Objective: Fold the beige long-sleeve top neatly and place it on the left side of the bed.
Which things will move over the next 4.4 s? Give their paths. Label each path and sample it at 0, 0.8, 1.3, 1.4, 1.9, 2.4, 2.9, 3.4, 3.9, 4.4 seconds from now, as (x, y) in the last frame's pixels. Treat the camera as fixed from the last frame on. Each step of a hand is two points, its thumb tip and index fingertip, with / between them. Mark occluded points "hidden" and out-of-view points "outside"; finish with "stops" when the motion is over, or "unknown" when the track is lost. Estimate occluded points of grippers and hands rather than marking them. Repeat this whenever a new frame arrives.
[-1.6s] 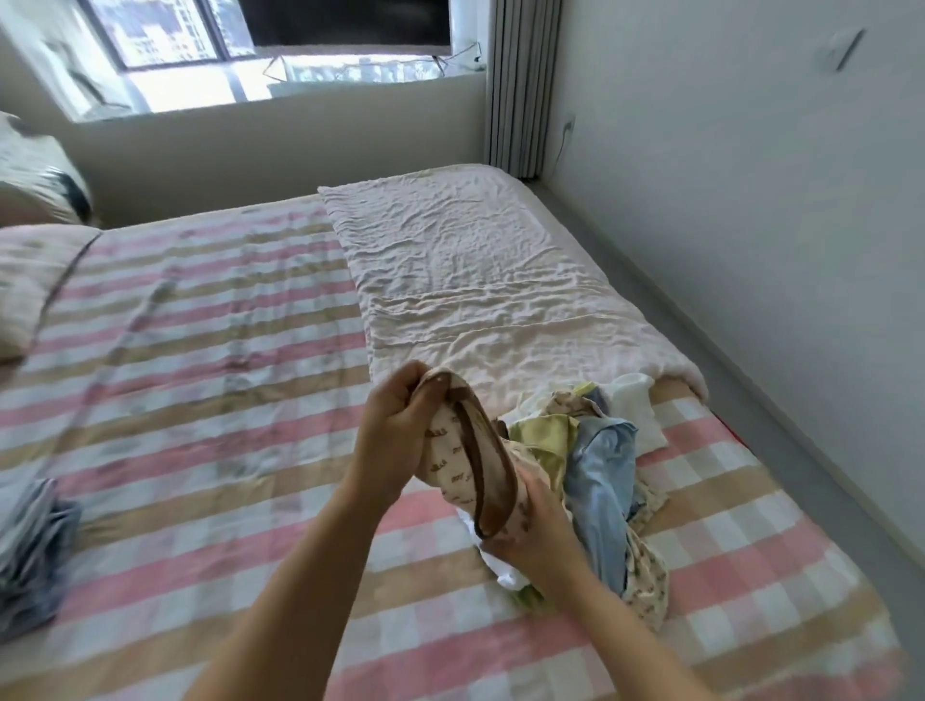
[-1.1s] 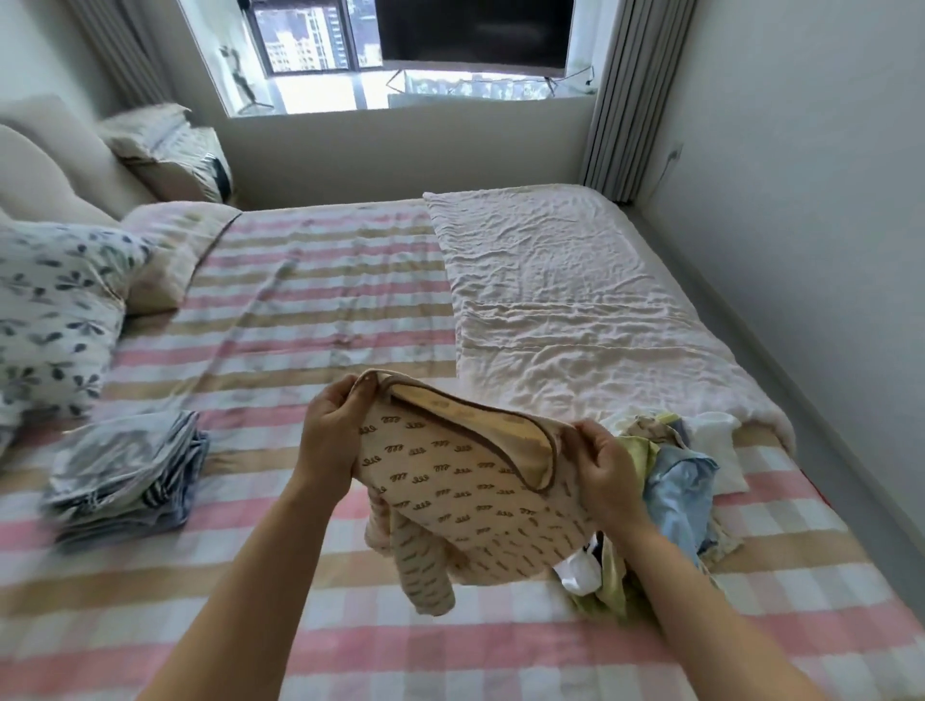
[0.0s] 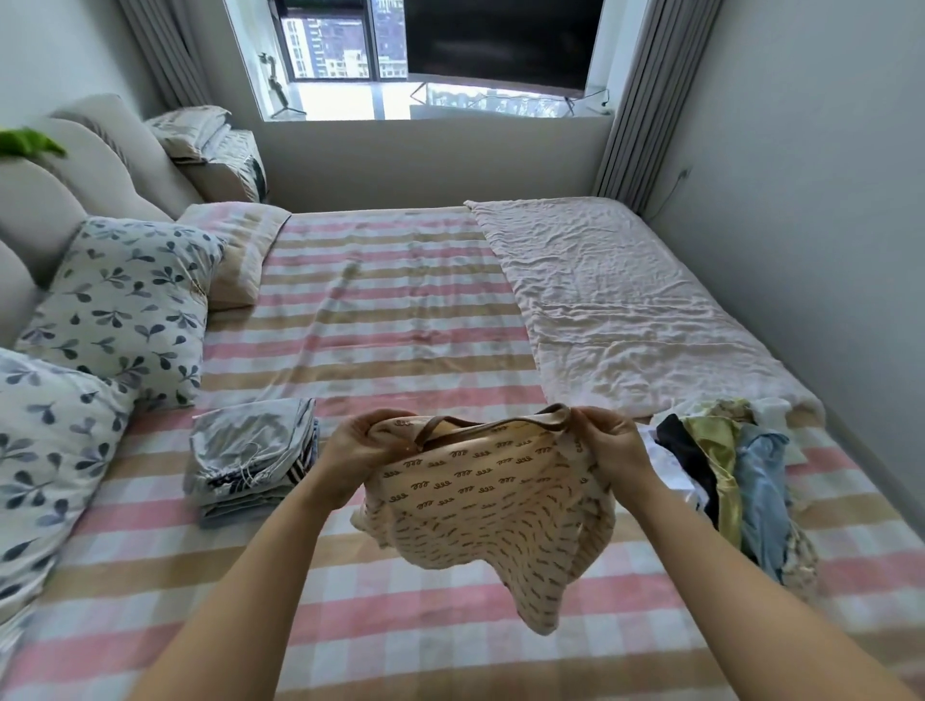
beige patterned long-sleeve top: (488, 503) (521, 541) (532, 547) (530, 539) (506, 551) (515, 553) (493, 506) (483, 504) (479, 542) (468, 548)
left hand: (413, 451)/(417, 423) (511, 444)/(507, 423) (523, 448)/(509, 405) (539, 461)/(530, 422) (529, 429)/(528, 425) (506, 437)/(500, 375) (405, 425)/(397, 437) (376, 450)/(370, 460) (372, 439)/(371, 459) (400, 470)/(399, 476)
right hand: (566, 411)/(556, 411) (536, 434)/(533, 435) (523, 469)/(520, 445) (519, 460)/(528, 430) (527, 454)/(526, 422) (530, 448)/(526, 447) (582, 397)/(583, 405) (589, 411)/(577, 429) (584, 430)/(581, 440) (518, 459)/(514, 458)

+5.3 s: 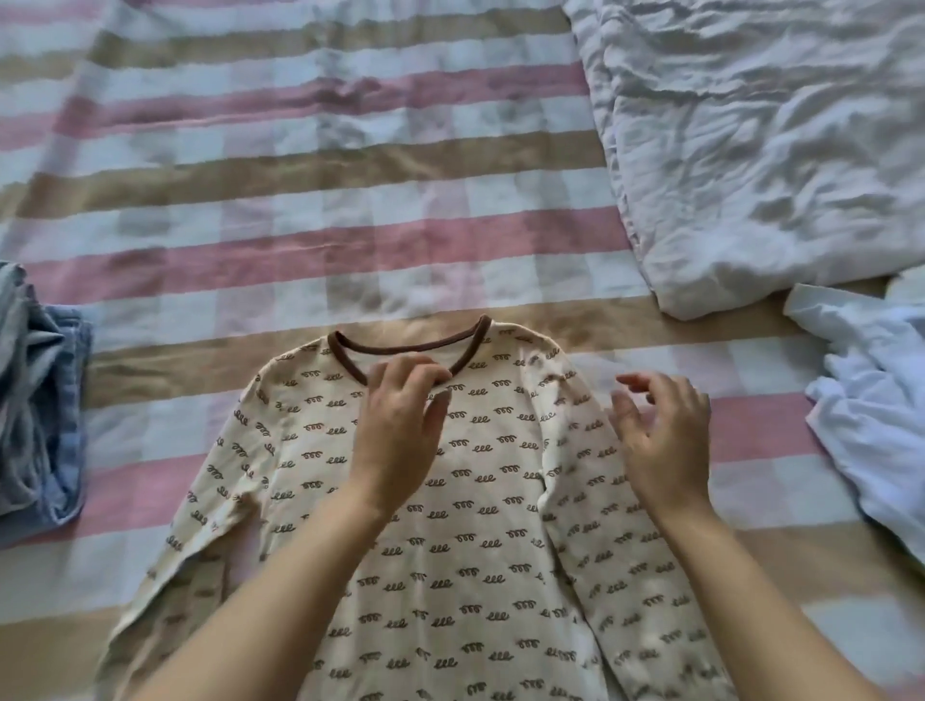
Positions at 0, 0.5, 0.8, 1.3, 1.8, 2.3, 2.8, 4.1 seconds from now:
beige patterned long-sleeve top: (441, 535) (409, 504) (430, 497) (453, 486) (424, 571) (442, 571) (451, 569) (403, 574)
left hand: (439, 396)/(438, 377) (643, 474)/(660, 453) (644, 439)/(641, 442) (686, 400)/(678, 392) outside/(466, 692) outside outside outside
right hand: (615, 388)/(617, 379) (687, 635)/(723, 643) (767, 638)/(783, 665) (871, 575)/(884, 538) outside outside outside (224, 543)/(218, 496)

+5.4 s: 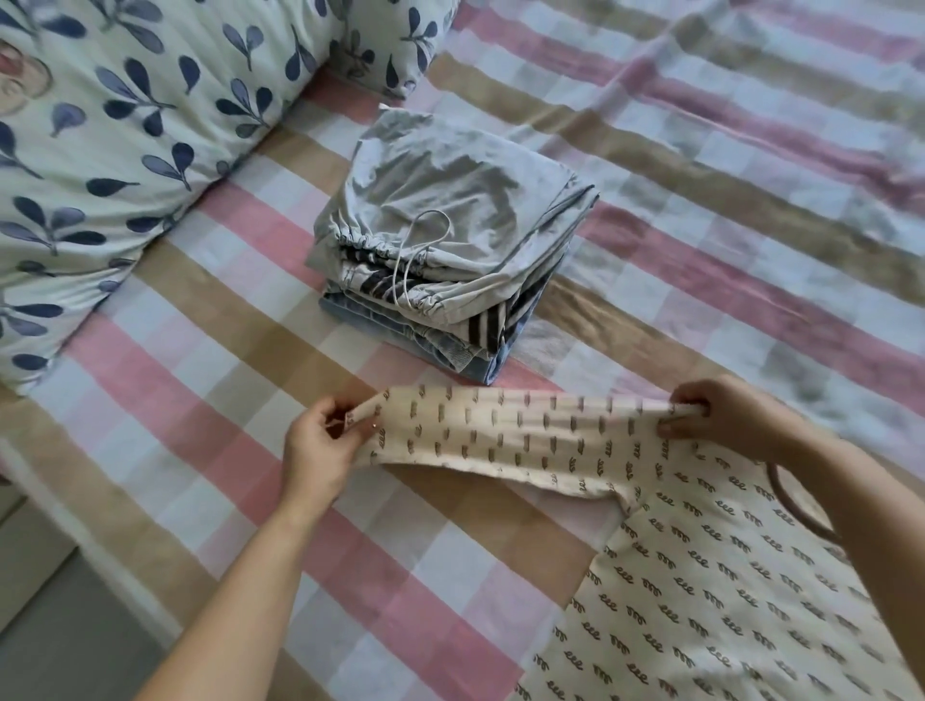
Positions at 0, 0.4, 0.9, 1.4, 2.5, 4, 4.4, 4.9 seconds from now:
beige patterned long-sleeve top: (730, 600) (706, 605) (833, 658) (816, 668) (820, 681) (787, 654) (769, 631) (804, 679)
left hand: (381, 417)/(372, 408) (385, 406)/(362, 364) (578, 472)/(611, 400) (838, 579)/(873, 547) outside (691, 450)/(695, 466) (674, 430)/(649, 377) (742, 597)/(727, 569)
right hand: (651, 430)/(674, 427) (589, 417)/(598, 382) (658, 467)/(572, 432) outside outside outside outside outside

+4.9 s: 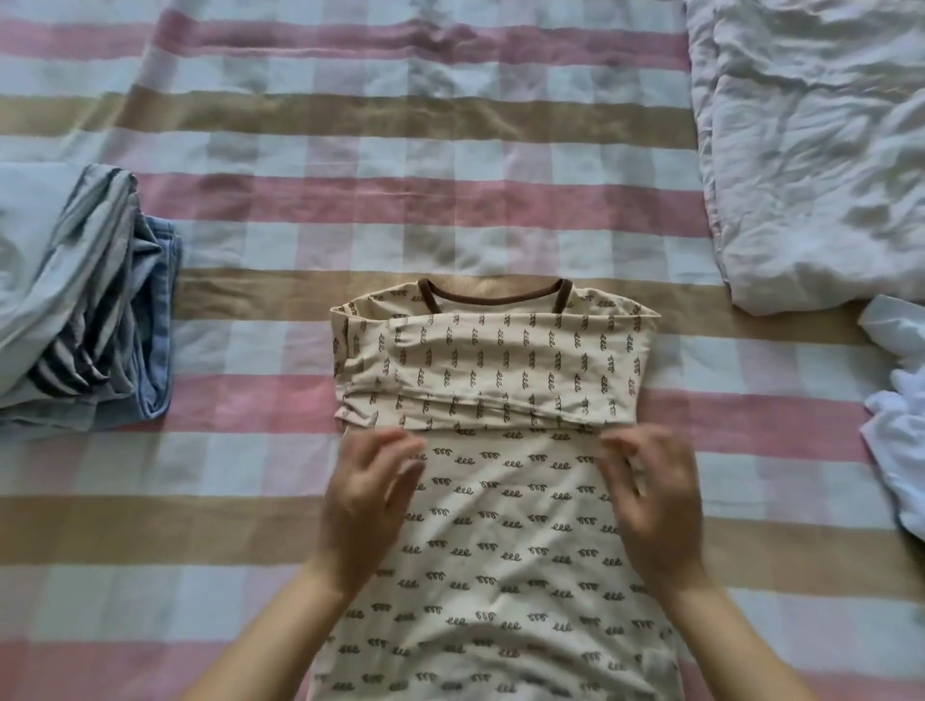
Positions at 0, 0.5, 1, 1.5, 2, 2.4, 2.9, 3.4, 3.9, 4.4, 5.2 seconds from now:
beige patterned long-sleeve top: (494, 484) (496, 504) (496, 501) (503, 560) (502, 576) (504, 635) (502, 523) (500, 526) (505, 625) (502, 635) (484, 676)
left hand: (423, 456)/(417, 439) outside/(418, 686) (323, 659)/(335, 663) outside outside outside/(321, 696) (347, 422)/(340, 434) (345, 557)/(342, 568) (345, 676)/outside (652, 574)/(623, 548) (498, 545)/(519, 538)
right hand: (601, 446)/(604, 439) outside/(595, 684) (650, 667)/(641, 659) outside outside (714, 664)/(712, 666) (639, 409)/(651, 411) (641, 575)/(654, 610) outside outside/(679, 689) outside

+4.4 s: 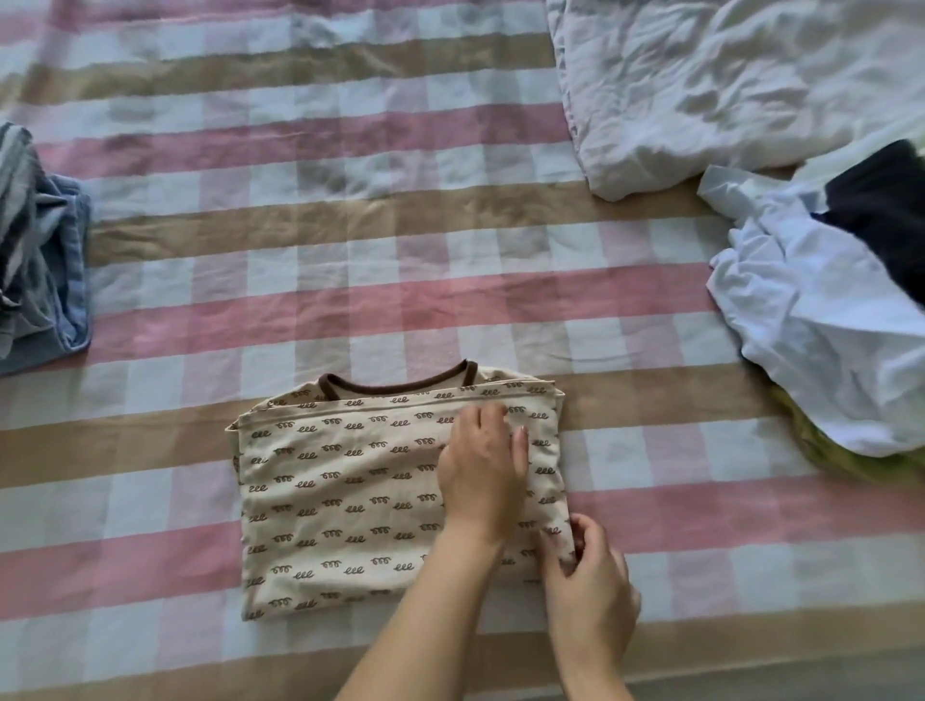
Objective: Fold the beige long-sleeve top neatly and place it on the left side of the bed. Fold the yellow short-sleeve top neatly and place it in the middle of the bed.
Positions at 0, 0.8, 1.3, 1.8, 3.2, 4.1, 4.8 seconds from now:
beige patterned long-sleeve top: (397, 491) (342, 491) (283, 499) (284, 492) outside outside hidden
left hand: (521, 420)/(500, 407) (363, 393)/(375, 379) (221, 430)/(218, 424) (277, 478)/(214, 457) outside outside (720, 316)/(729, 262)
right hand: (539, 530)/(561, 520) (356, 607)/(357, 608) (240, 584)/(246, 564) (363, 481)/(406, 439) outside outside (850, 368)/(840, 318)

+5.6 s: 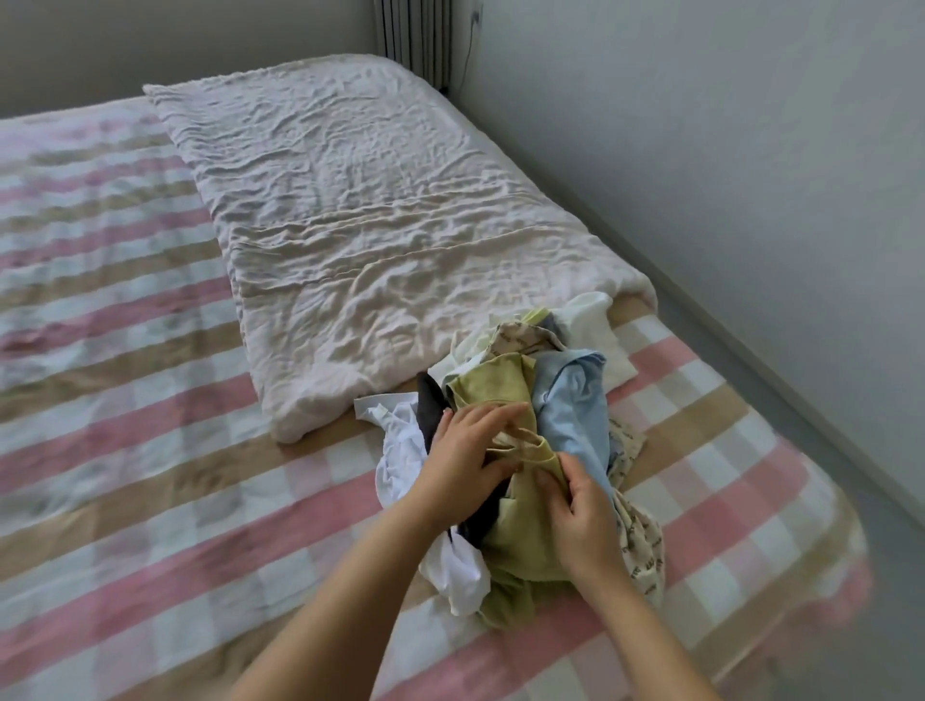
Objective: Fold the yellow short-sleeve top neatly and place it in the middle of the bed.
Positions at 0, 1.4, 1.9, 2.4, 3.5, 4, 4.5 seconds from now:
yellow short-sleeve printed top: (517, 470) hidden hidden hidden outside outside outside

